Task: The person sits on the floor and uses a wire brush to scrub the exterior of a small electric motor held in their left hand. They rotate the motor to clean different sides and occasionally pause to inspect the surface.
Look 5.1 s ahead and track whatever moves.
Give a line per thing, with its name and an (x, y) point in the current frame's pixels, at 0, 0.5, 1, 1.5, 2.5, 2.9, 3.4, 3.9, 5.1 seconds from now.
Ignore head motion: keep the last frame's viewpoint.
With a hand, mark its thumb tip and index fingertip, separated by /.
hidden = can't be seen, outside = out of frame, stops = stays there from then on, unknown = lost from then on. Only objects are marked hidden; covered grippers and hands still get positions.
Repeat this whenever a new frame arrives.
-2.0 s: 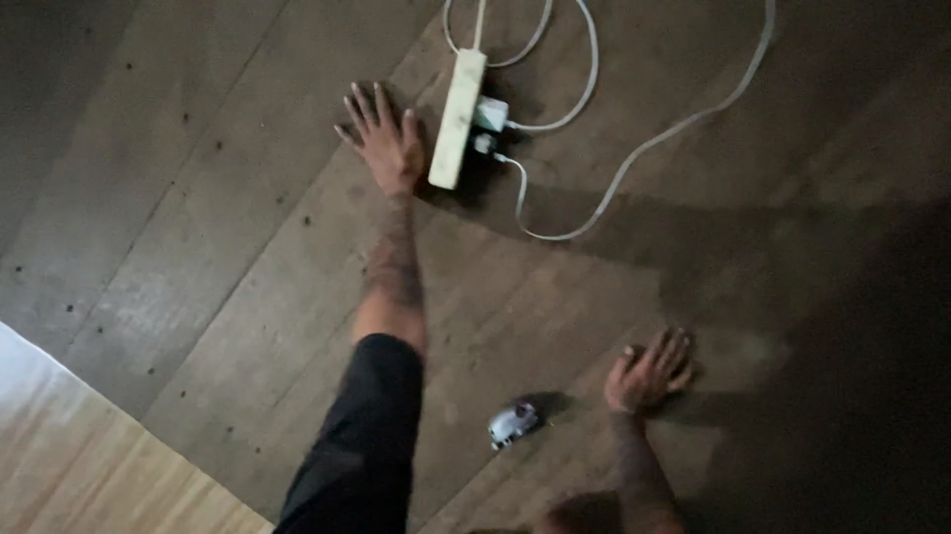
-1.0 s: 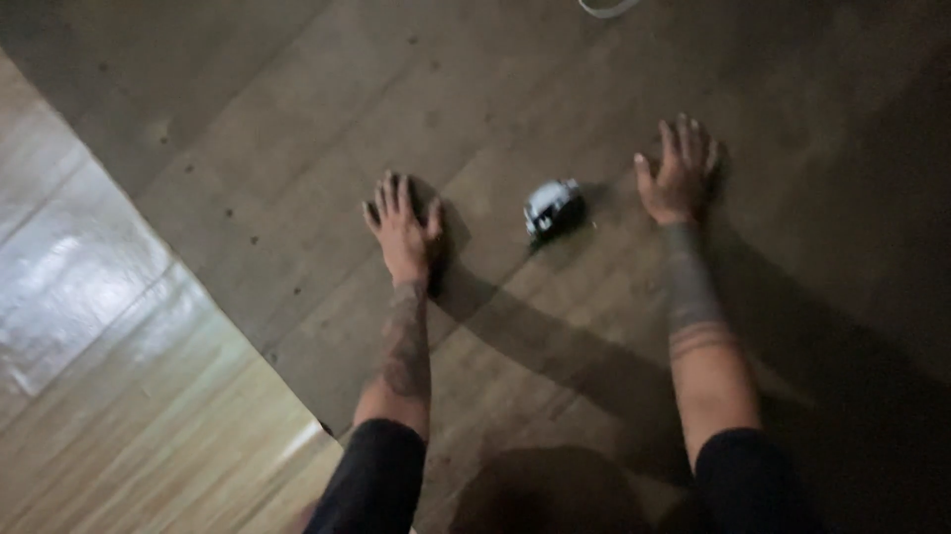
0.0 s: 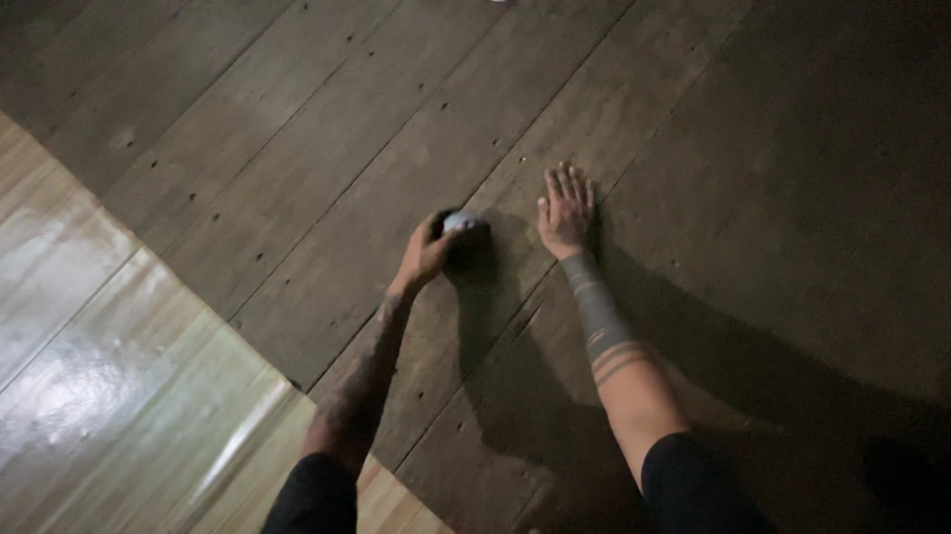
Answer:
small gray electric motor: (464, 230) (425, 207) (377, 258) (438, 366) (450, 389) (452, 378) (488, 375) stops
wire brush with red handle: hidden hidden hidden (706, 276) (621, 313) (567, 303) (480, 314) (454, 314) (455, 348)
left hand: (466, 226)/(459, 211) (402, 199)/(418, 196) (349, 230)/(370, 233) (413, 341)/(429, 332) (450, 335)/(470, 347) (422, 348)/(439, 357) (438, 344)/(451, 348) (441, 343)/(455, 342) (441, 369)/(462, 371)
right hand: (541, 196)/(549, 170) (531, 255)/(534, 230) (496, 294)/(504, 277) (517, 333)/(511, 310) (620, 324)/(627, 329) (572, 333)/(582, 310) (513, 340)/(503, 319) (506, 341)/(483, 320) (506, 373)/(478, 349)

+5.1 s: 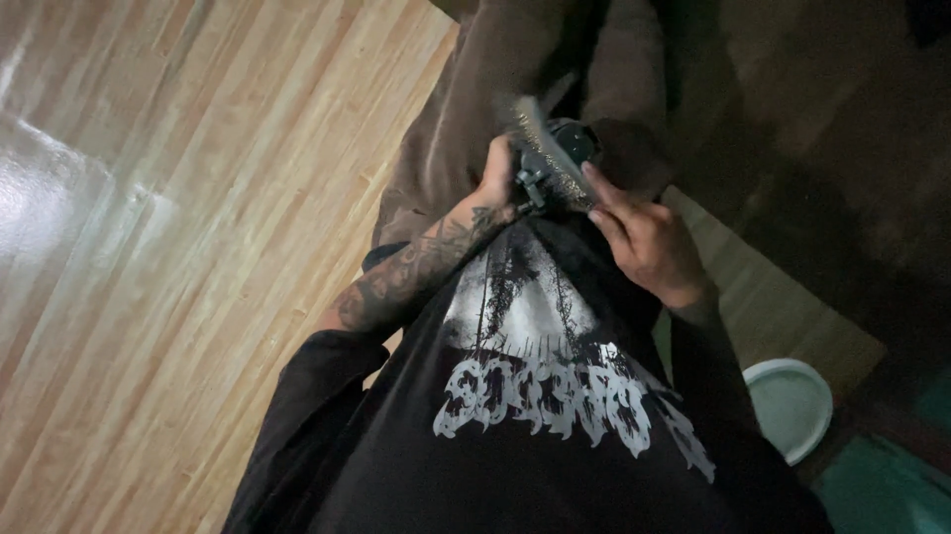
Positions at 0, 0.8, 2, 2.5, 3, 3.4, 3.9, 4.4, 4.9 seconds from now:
small gray electric motor: (554, 160) (552, 129) (565, 144) (562, 149) stops
wire brush with red handle: (559, 163) (552, 140) (647, 123) (640, 140) (631, 157) (621, 159) (627, 158) (643, 149) (592, 182)
left hand: (520, 138)/(541, 154) (533, 87)/(549, 101) (534, 87)/(551, 82) (538, 92)/(548, 83) (550, 94)/(559, 118) (540, 90)/(551, 87) (537, 88)/(546, 94) (545, 86)/(556, 97) (537, 81)/(547, 86)
right hand: (592, 217)/(582, 168) (599, 193)/(592, 149) (667, 121)/(676, 93) (666, 127)/(681, 106) (650, 147)/(659, 122) (630, 157)/(644, 133) (651, 144)/(666, 120) (660, 144)/(676, 110) (601, 177)/(613, 159)

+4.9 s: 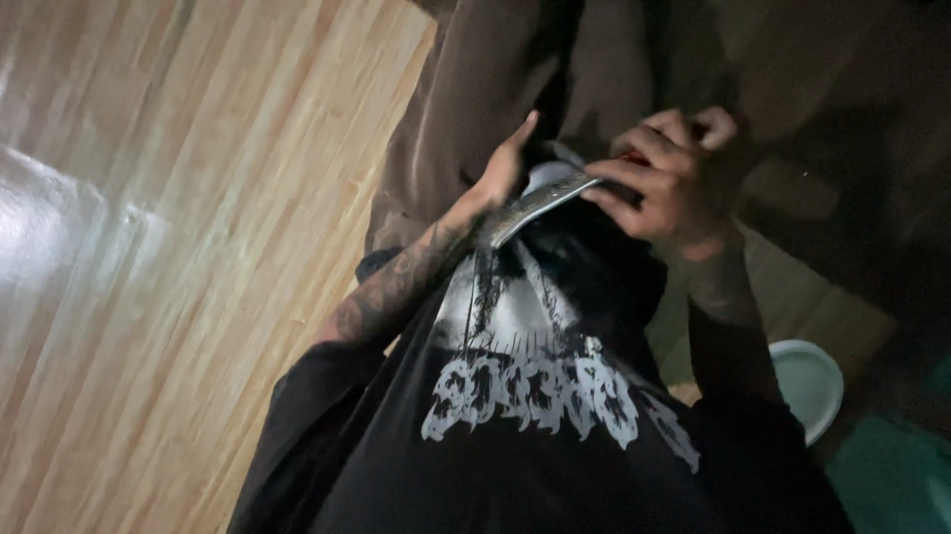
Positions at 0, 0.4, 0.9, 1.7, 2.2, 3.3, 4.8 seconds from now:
small gray electric motor: (548, 177) (537, 156) (549, 98) (575, 74) (565, 112) (570, 80) (606, 130)
wire brush with red handle: (580, 185) (717, 160) (618, 115) (682, 54) (633, 100) (631, 142) (686, 176)
left hand: (527, 112)/(536, 119) (501, 76)/(562, 104) (546, 23)/(573, 27) (551, 32)/(580, 30) (561, 46)/(584, 67) (543, 47)/(554, 70) (587, 95)/(594, 66)
right hand: (587, 189)/(597, 173) (740, 178)/(745, 173) (642, 189)/(649, 140) (705, 132)/(723, 79) (633, 173)/(655, 120) (651, 194)/(664, 150) (696, 179)/(680, 146)

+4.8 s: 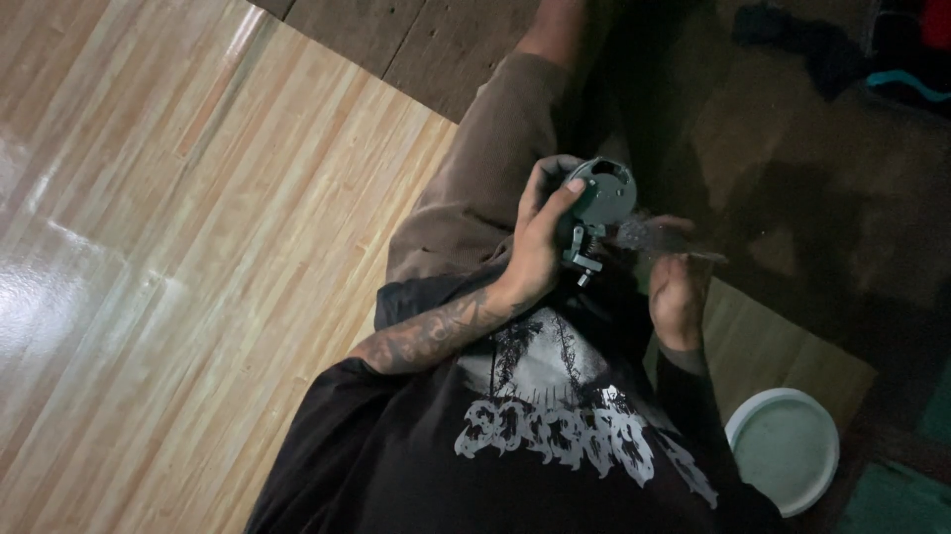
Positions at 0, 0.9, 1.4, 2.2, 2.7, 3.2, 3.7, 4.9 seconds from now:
small gray electric motor: (597, 208) (581, 193) (560, 176) (572, 183) (571, 186) (560, 183) (553, 177) (604, 208)
wire brush with red handle: (664, 245) (641, 246) (618, 223) (613, 252) (615, 241) (607, 229) (610, 216) (675, 259)
left hand: (582, 182)/(584, 159) (553, 170)/(561, 125) (530, 152)/(541, 113) (540, 165)/(563, 122) (540, 164)/(561, 119) (530, 159)/(546, 114) (522, 151)/(546, 110) (563, 190)/(595, 143)
right hand: (672, 247)/(656, 221) (657, 244)/(643, 220) (619, 213)/(621, 204) (628, 247)/(612, 218) (621, 211)/(618, 214) (610, 215)/(611, 208) (617, 207)/(622, 203) (739, 262)/(692, 253)

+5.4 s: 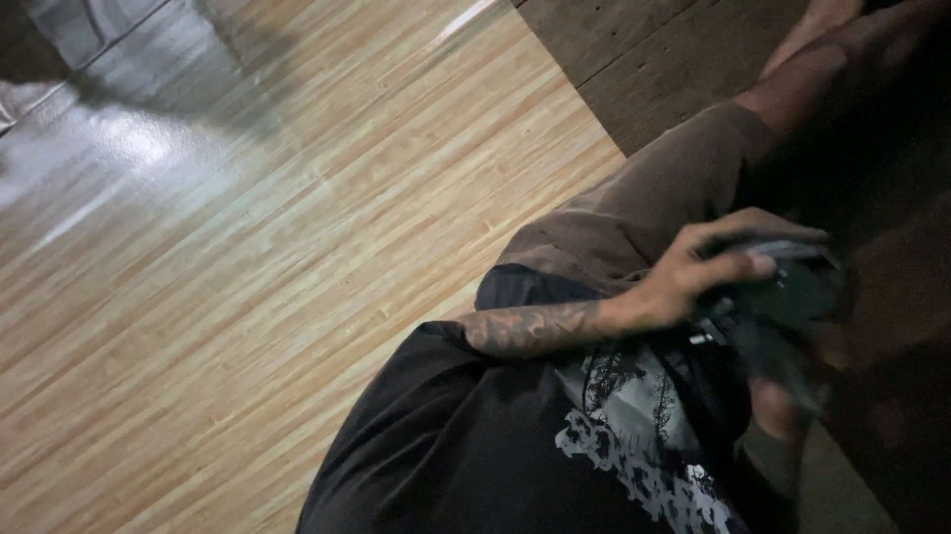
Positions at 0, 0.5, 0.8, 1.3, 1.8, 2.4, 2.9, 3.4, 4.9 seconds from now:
small gray electric motor: (779, 289) (754, 274) (758, 281) (747, 280) (726, 263) (711, 261) (718, 246) (725, 264) (748, 256)
wire brush with red handle: (788, 360) (760, 331) (728, 370) (718, 352) (707, 343) (747, 323) (737, 323) (732, 319) (756, 353)
left hand: (752, 261)/(802, 227) (745, 246)/(785, 219) (740, 250)/(788, 219) (730, 238)/(772, 214) (717, 235)/(749, 212) (699, 226)/(744, 194) (701, 217)/(737, 181) (715, 231)/(754, 202) (738, 262)/(764, 215)
right hand: (792, 353)/(801, 334) (757, 326)/(778, 320) (771, 361)/(751, 328) (761, 351)/(743, 319) (726, 324)/(735, 316) (763, 329)/(757, 319) (756, 330)/(758, 329) (749, 316)/(752, 315) (770, 343)/(783, 337)

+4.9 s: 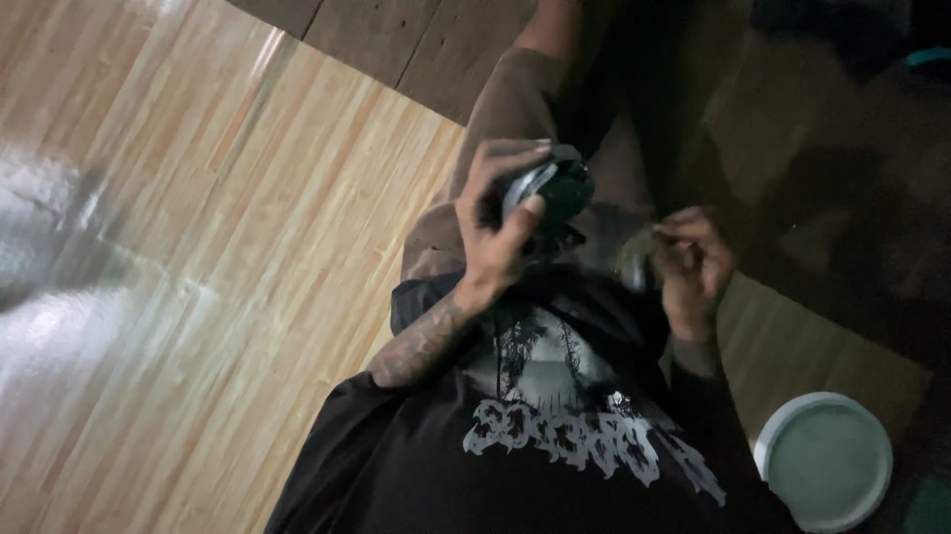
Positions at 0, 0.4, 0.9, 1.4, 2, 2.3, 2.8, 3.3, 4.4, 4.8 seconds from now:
small gray electric motor: (550, 194) (526, 181) (559, 198) (570, 225) (581, 231) (580, 225) (578, 217) (514, 187) (517, 186) (553, 194)
wire brush with red handle: (639, 255) (641, 217) (670, 236) (641, 208) (652, 206) (633, 255) (629, 253) (680, 259) (721, 222) (702, 189)
left hand: (540, 205)/(545, 151) (500, 161)/(518, 120) (535, 154)/(583, 166) (592, 222)/(579, 154) (573, 183)/(581, 138) (572, 198)/(593, 150) (555, 186)/(577, 133) (483, 174)/(504, 115) (489, 167)/(510, 119) (513, 164)/(564, 129)
right hand: (645, 241)/(653, 230) (663, 227)/(661, 221) (656, 278)/(656, 257) (624, 262)/(639, 238) (629, 264)/(647, 248) (642, 269)/(658, 261) (621, 288)/(636, 266) (672, 292)/(668, 281) (704, 248)/(700, 235) (704, 217)/(705, 198)

